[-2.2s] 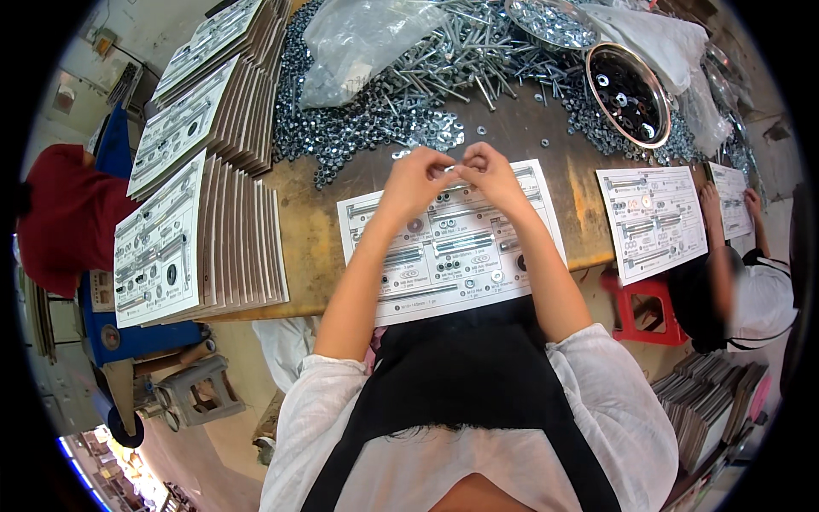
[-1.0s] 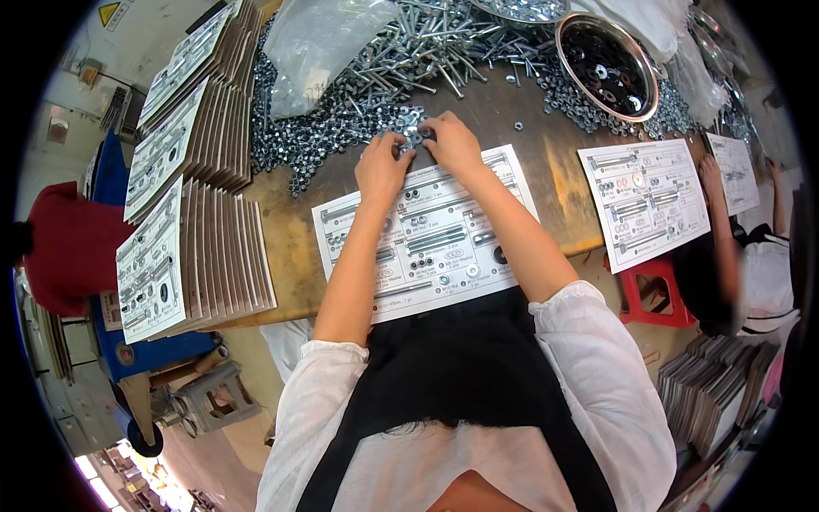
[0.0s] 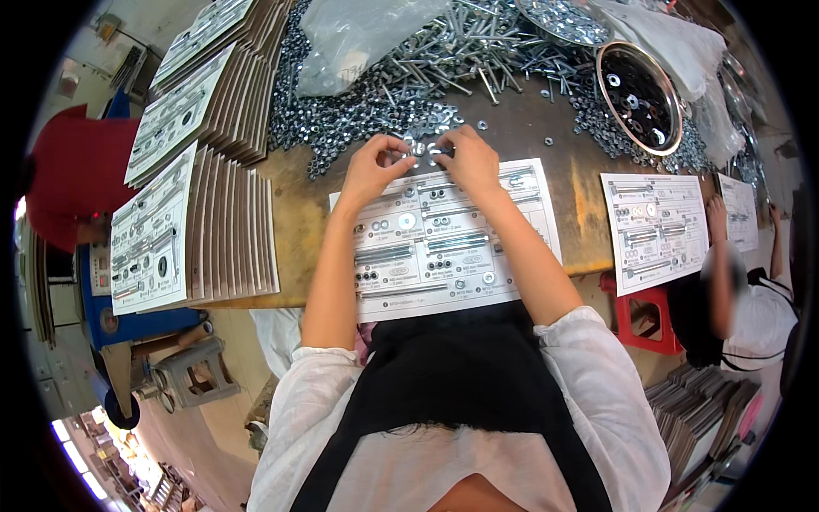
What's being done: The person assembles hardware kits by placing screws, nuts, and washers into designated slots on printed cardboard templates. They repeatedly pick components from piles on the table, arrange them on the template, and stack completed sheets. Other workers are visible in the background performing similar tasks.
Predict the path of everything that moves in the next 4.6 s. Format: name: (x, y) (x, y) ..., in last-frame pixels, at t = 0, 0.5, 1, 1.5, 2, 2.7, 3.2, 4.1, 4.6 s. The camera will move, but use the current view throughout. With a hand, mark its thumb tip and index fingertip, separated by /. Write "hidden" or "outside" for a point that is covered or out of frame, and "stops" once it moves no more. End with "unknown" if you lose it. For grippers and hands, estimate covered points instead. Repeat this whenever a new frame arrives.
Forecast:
small bunch of silver washers: hidden hidden (430, 172) (442, 195) (474, 256) stops
small bunch of silver washers: hidden hidden hidden hidden hidden hidden hidden (398, 188) (405, 236)
left hand: (412, 164)/(405, 154) (404, 175)/(400, 165) (424, 182)/(414, 171) (440, 210)/(439, 197) (468, 266)/(470, 251) (419, 150)/(414, 143) (392, 156)/(392, 154) (384, 199)/(384, 181) (396, 252)/(390, 241)
right hand: (439, 156)/(441, 148) (446, 148)/(448, 143) (438, 167)/(448, 156) (448, 198)/(450, 184) (498, 252)/(499, 239) (441, 147)/(438, 140) (443, 152)/(445, 144) (402, 188)/(411, 180) (409, 225)/(410, 221)

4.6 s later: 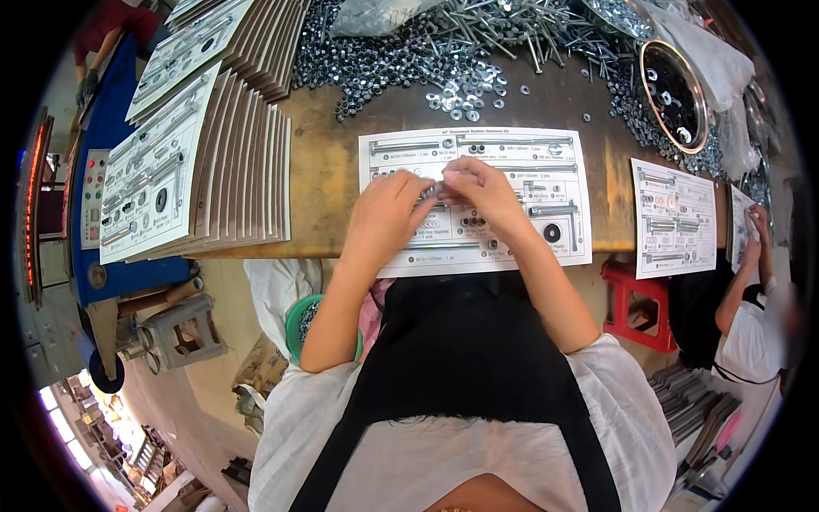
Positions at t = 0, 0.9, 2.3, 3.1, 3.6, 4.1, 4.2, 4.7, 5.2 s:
printed cardboard hardware template: (473, 202) (473, 202) (240, 68) (151, 172) (141, 168) stops
printed cardboard hardware template: (676, 218) (676, 218) (676, 218) (676, 218) (676, 218) (676, 218) (679, 229) (655, 226) (533, 222)
small bunch of silver washers: (435, 191) (427, 226) hidden hidden hidden hidden hidden hidden hidden
left hand: (431, 203)/(427, 190) (351, 232)/(347, 223) (118, 232)/(121, 184) (101, 248)/(102, 217) (78, 262)/(72, 251) (155, 261)/(170, 251) (177, 238)/(200, 230) (369, 214)/(387, 211) (398, 223)/(402, 207)
right hand: (447, 176)/(447, 173) (595, 175)/(595, 163) outside (203, 104)/(212, 98) (450, 68)/(437, 62) (712, 233)/(713, 225) (704, 240)/(704, 229) (680, 262)/(688, 233) (609, 254)/(621, 219)

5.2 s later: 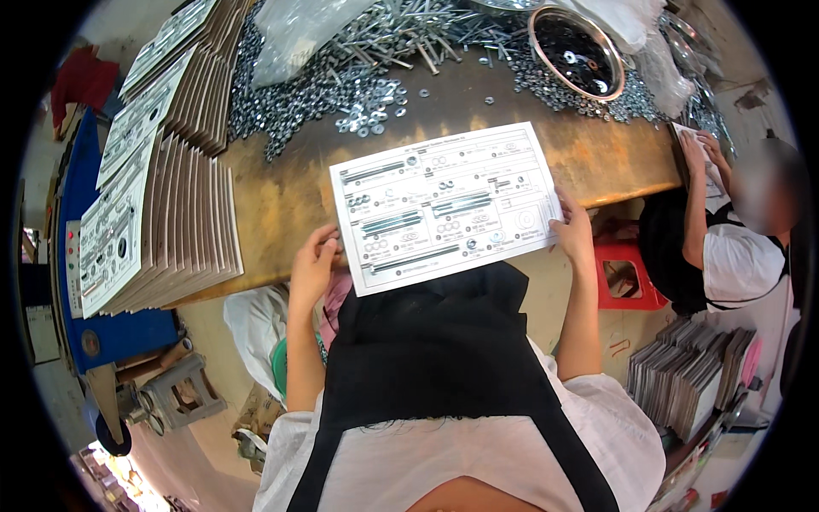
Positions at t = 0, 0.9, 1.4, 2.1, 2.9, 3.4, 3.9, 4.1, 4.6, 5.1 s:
printed cardboard hardware template: (447, 207) (390, 210) (396, 221) (396, 211) stops
long steel bolt: hidden hidden hidden (424, 78) (434, 159) (431, 171) stops
long steel bolt: hidden hidden hidden hidden hidden hidden hidden (454, 55) (447, 60) (424, 139)
left hand: (334, 241)/(336, 226) (277, 237)/(284, 229) (277, 238)/(284, 231) (272, 220)/(278, 209) (399, 170)/(400, 160) (402, 184)/(412, 175) (376, 103)/(379, 94) (366, 76)/(369, 65) (360, 95)/(352, 91) (389, 158)/(400, 149)
right hand: (553, 224)/(557, 188) (474, 186)/(473, 174) (454, 165)/(451, 150) (427, 89)/(431, 107) (457, 159)/(454, 154) (457, 167)/(450, 161) (461, 93)/(457, 81) (457, 66)/(464, 61) (455, 82)/(457, 80) (465, 143)/(457, 135)

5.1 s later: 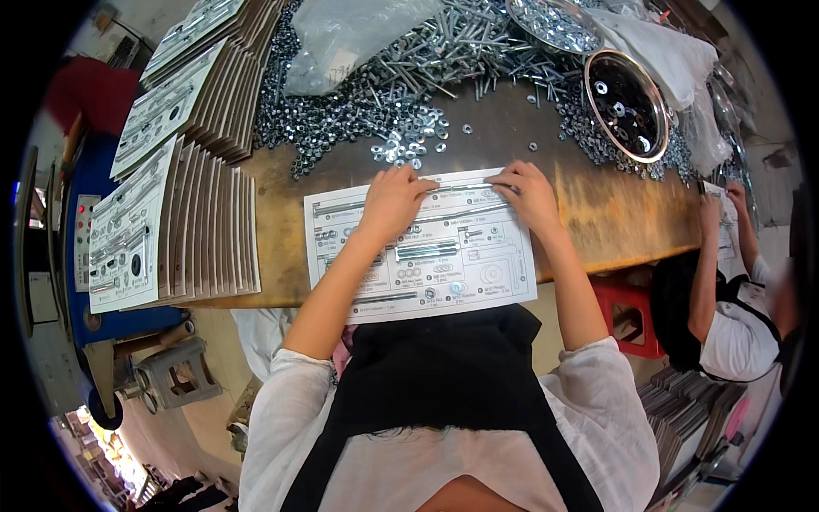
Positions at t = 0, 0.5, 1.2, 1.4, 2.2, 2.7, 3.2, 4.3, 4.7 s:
L-shaped steel socket wrench: hidden hidden hidden hidden hidden (554, 104) (500, 238) (488, 254) (488, 254)
left hand: (421, 195)/(432, 187) (423, 199)/(431, 186) (418, 201)/(425, 195) (424, 208)/(431, 201) (426, 222)/(433, 216) (423, 229)/(432, 220) (482, 247)/(495, 227) (434, 245)/(441, 237) (430, 242)/(437, 233)
right hand: (500, 189)/(493, 180) (497, 187)/(491, 178) (552, 71)/(536, 76) (552, 75)/(542, 81) (542, 92)/(554, 105) (548, 99)/(551, 113) (511, 253)/(508, 269) (610, 134)/(618, 119) (620, 124)/(627, 123)

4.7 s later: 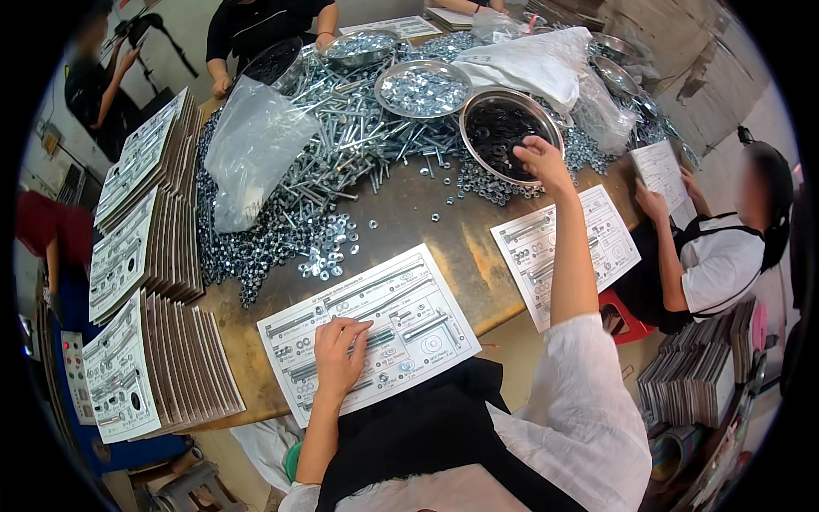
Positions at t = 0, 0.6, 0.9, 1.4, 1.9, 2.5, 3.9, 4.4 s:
large black washer: (521, 152) (418, 328) (432, 343) (432, 343) (432, 344) hidden hidden hidden
left hand: (366, 335)/(369, 326) (402, 320)/(410, 321) (339, 321)/(354, 320) (265, 364)/(265, 362) (253, 359)/(256, 355) (252, 297)/(241, 292) (249, 312)/(246, 307) (250, 326)/(248, 320)
right hand: (510, 158)/(517, 153) (426, 326)/(421, 315) (438, 338)/(436, 332) (442, 312)/(445, 310) (432, 337)/(440, 331) (289, 275)/(287, 272) (302, 250)/(304, 247) (349, 307)/(346, 299)

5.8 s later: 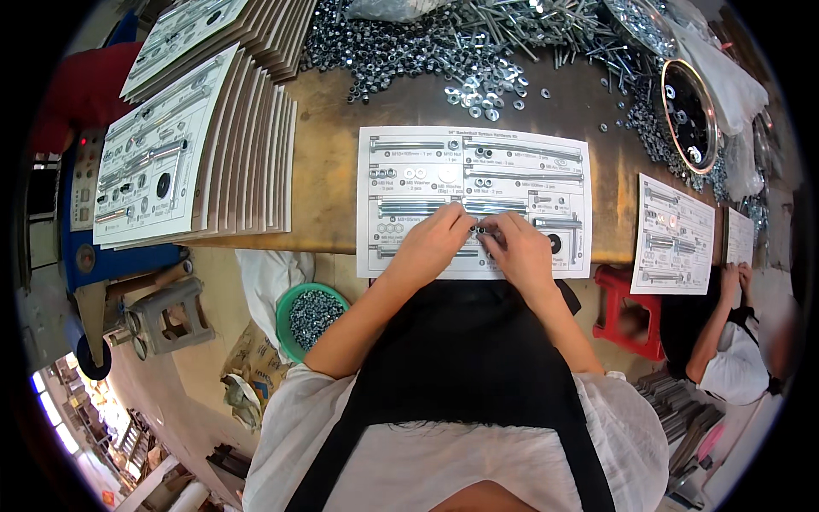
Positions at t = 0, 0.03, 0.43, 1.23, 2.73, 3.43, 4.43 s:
small bunch of silver washers: hidden hidden hidden hidden (499, 123) (547, 155) (555, 160)
left hand: (466, 233)/(468, 222) (467, 232)/(468, 221) (350, 106)/(340, 102) (373, 97)/(367, 91) (501, 131)/(507, 115) (549, 165)/(550, 150) (491, 104)/(485, 102)
right hand: (485, 234)/(489, 224) (486, 233)/(490, 223) (385, 118)/(380, 111) (404, 234)/(402, 222) (508, 122)/(502, 126) (591, 151)/(578, 145) (565, 106)/(560, 101)

